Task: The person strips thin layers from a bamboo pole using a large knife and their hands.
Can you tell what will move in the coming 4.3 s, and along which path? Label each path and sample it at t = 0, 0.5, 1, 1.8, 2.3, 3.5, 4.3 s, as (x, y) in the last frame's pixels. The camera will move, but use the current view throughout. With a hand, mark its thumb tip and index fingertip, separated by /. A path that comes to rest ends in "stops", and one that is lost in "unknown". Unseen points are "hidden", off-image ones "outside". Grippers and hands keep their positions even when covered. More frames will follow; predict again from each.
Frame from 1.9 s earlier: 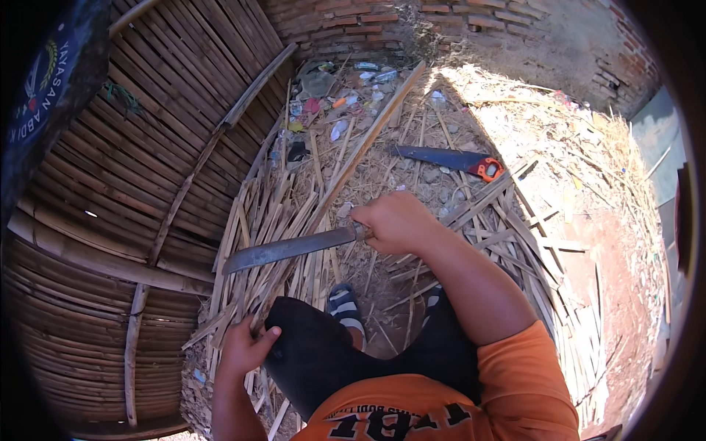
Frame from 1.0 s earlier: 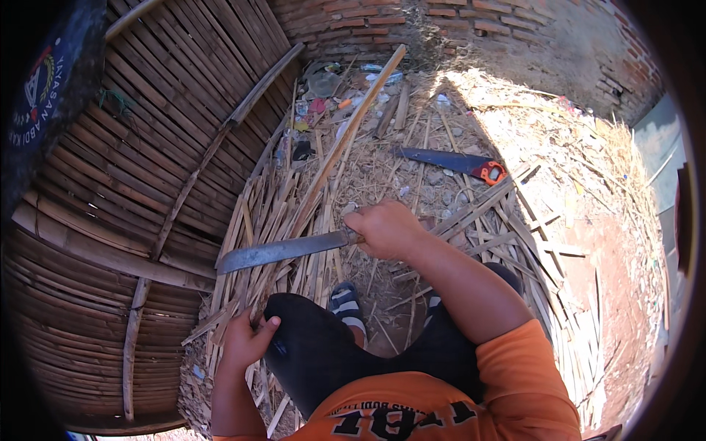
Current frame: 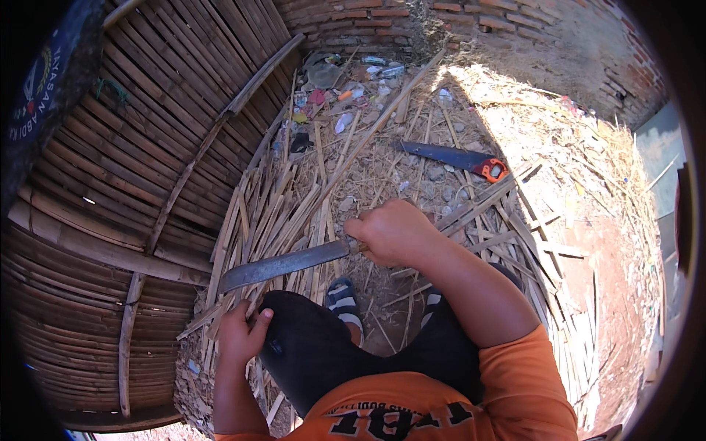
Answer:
large machete knife: (296, 261) (302, 245) (307, 246) (339, 169) (326, 182) (353, 149) (349, 131)
long bamboo strip with a dark end: (336, 179) (338, 177) (345, 186) (323, 182) (318, 185) (328, 193) (324, 197)
left hand: (272, 310)/(254, 315) (257, 316)/(247, 323) (255, 326)/(253, 340) (244, 331)/(252, 355) (249, 322)/(256, 350) (250, 334)/(257, 361) (251, 339)/(264, 370)
right hand: (372, 245)/(364, 228) (373, 239)/(373, 223) (382, 231)/(381, 215) (404, 196)/(404, 184) (385, 207)/(387, 195) (402, 187)/(406, 177) (387, 190)/(393, 183)

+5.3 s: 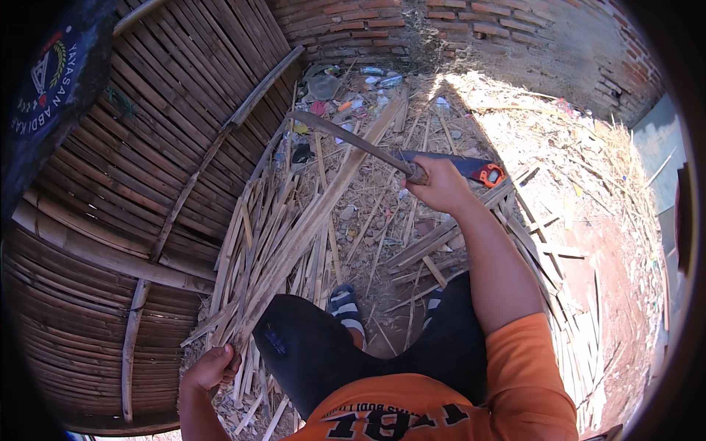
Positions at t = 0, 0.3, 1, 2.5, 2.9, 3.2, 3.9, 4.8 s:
large machete knife: (362, 144) (425, 124) (351, 161) (465, 102) (469, 101) (486, 97) (411, 97) (392, 112)
long bamboo strip with a dark end: (318, 215) (337, 220) (329, 214) (345, 204) (360, 211) (353, 198) (211, 147) (217, 122)
left hand: (228, 342)/(233, 369) (230, 354)/(235, 377) (241, 353)/(245, 377) (247, 354)/(254, 378) (251, 353)/(256, 375) (248, 349)/(257, 372) (207, 211)/(239, 231) (204, 184)/(153, 185)
right hand: (405, 187)/(410, 175) (432, 168)/(441, 161) (398, 191)/(404, 181) (424, 136)/(426, 137) (433, 136)/(434, 136) (441, 133)/(440, 128) (399, 158)/(407, 158) (406, 206)/(421, 193)

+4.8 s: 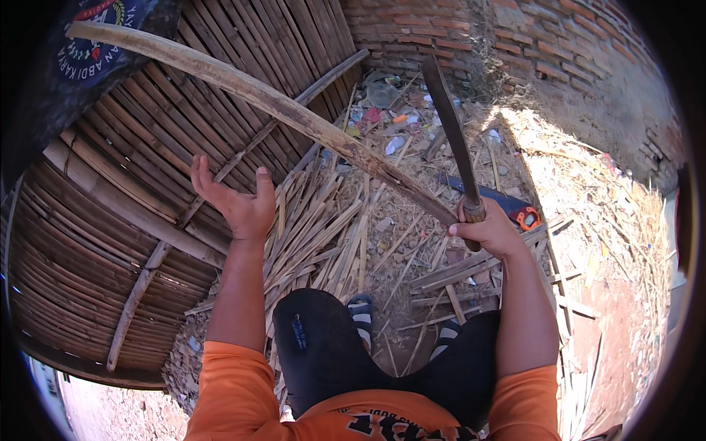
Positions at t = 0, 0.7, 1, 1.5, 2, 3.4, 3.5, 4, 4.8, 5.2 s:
large machete knife: (456, 138) (458, 155) (470, 155) (459, 134) (434, 158) (373, 226) (370, 224) (337, 276) (374, 223) (402, 188)
long bamboo strip with a dark end: (281, 108) (294, 204) (304, 209) (397, 158) (424, 166) (366, 246) (364, 245) (373, 253) (366, 258) (368, 261)
left hand: (257, 167)/(204, 156) (240, 291)/(239, 273) (200, 205)/(183, 172) (315, 221)/(301, 224) (355, 229)/(344, 231) (274, 360)/(267, 362) (274, 361)/(267, 363) (277, 364)/(270, 367) stops
right hand: (450, 233)/(466, 222) (473, 236)/(483, 220) (486, 240)/(492, 222) (481, 205)/(495, 193) (465, 207)/(470, 195) (413, 257)/(412, 246) (411, 258)/(410, 246) (403, 269)/(397, 254) (430, 245)/(431, 230) (438, 234)/(442, 222)

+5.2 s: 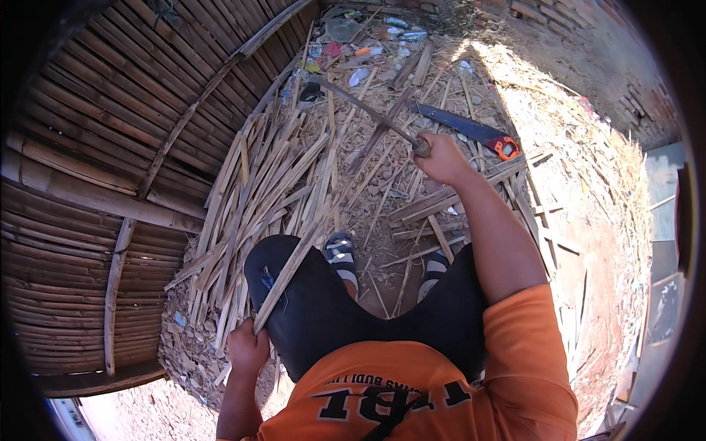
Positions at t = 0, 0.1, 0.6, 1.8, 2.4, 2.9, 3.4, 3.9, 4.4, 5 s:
large machete knife: (373, 114) (392, 105) (364, 127) (373, 125) (463, 70) (349, 174) (355, 144) (312, 220) (414, 96) (568, 90)
long bamboo strip with a dark end: (342, 196) (349, 194) (349, 189) (349, 182) (340, 170) (350, 193) (335, 197) (339, 198) (345, 200) hidden
left hand: (260, 327)/(254, 333) (257, 328)/(250, 333) (256, 331)/(250, 335) (258, 328)/(253, 332) (253, 326)/(247, 330) (277, 346)/(276, 350) (274, 340)/(268, 346) (273, 338)/(267, 348) (269, 338)/(263, 347) (206, 239)/(185, 222)
right hand: (416, 161)/(419, 148) (427, 152)/(431, 139) (417, 166)/(416, 149) (435, 153)/(433, 136) (464, 127)/(471, 116) (425, 184)/(417, 166) (410, 184)/(405, 168) (389, 190)/(386, 174) (439, 149)/(441, 138) (536, 121)/(543, 131)

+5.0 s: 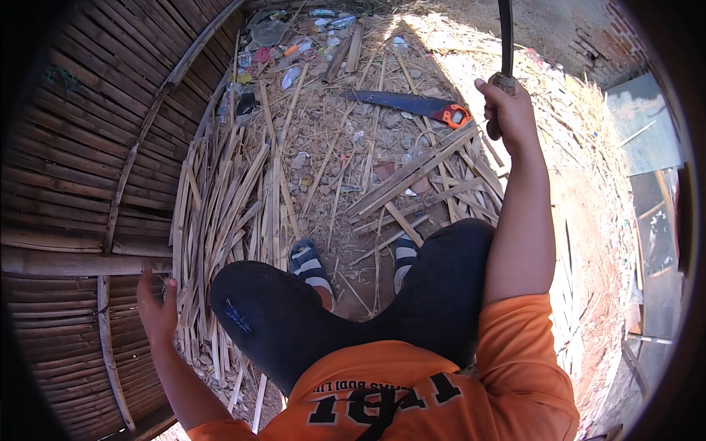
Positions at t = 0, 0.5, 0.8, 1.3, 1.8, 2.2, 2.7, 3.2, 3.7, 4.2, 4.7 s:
large machete knife: (506, 42) (421, 170) (397, 196) (415, 170) (443, 130) (458, 89) (487, 77) (560, 90) (418, 42) (283, 92) (273, 151)
long pale bamboo strip: (417, 175) (417, 175) (417, 175) (428, 179) (431, 152) (420, 136) (439, 123) (530, 99) (453, 47) (304, 28) (305, 62)
narrow bamboo slat: hidden (429, 162) (429, 162) (429, 162) (458, 167) (451, 173) (430, 182) (437, 188) (415, 206) stops
left hand: (170, 282)/(148, 270) (173, 276)/(166, 266) (169, 277)/(166, 266) (194, 266)/(188, 252) (282, 218)/(266, 195) (364, 174)/(341, 128) (345, 194)/(335, 180) (360, 195)/(349, 174) (333, 174)/(306, 128) (267, 169)/(257, 173) (270, 186)/(259, 191)
right hand: (476, 83)/(486, 92) (425, 208)/(429, 206) (430, 219)/(429, 209) (410, 204)/(418, 199) (419, 173)/(426, 169) (417, 139)/(425, 138) (445, 119)/(449, 118) (528, 98)/(526, 101) (388, 118)/(399, 110) (337, 145)/(348, 131) (346, 147)/(344, 133)

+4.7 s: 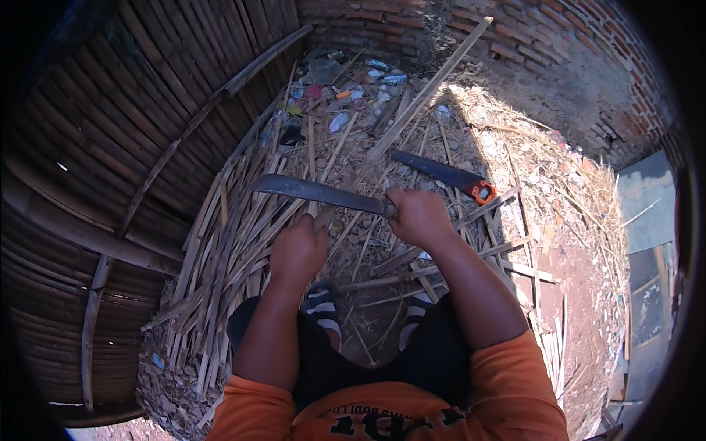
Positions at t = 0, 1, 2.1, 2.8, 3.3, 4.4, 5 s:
large machete knife: (334, 196) (346, 178) (344, 179) (343, 178) (343, 179) (318, 195) (352, 187)
long pale bamboo strip: (397, 128) (330, 162) (325, 183) (333, 173) (338, 175) (309, 191) (317, 196)
left hand: (325, 228)/(311, 230) (272, 166)/(261, 153) (214, 107)/(242, 132) (250, 98)/(262, 83) (267, 97)/(275, 80) (215, 136)/(223, 114) (202, 163)/(210, 140)
right hand: (401, 210)/(402, 196) (382, 229)/(392, 210) (366, 238)/(380, 223) (372, 241)/(384, 225) (370, 242)/(382, 226) (349, 252)/(361, 235) (363, 241)/(373, 228)

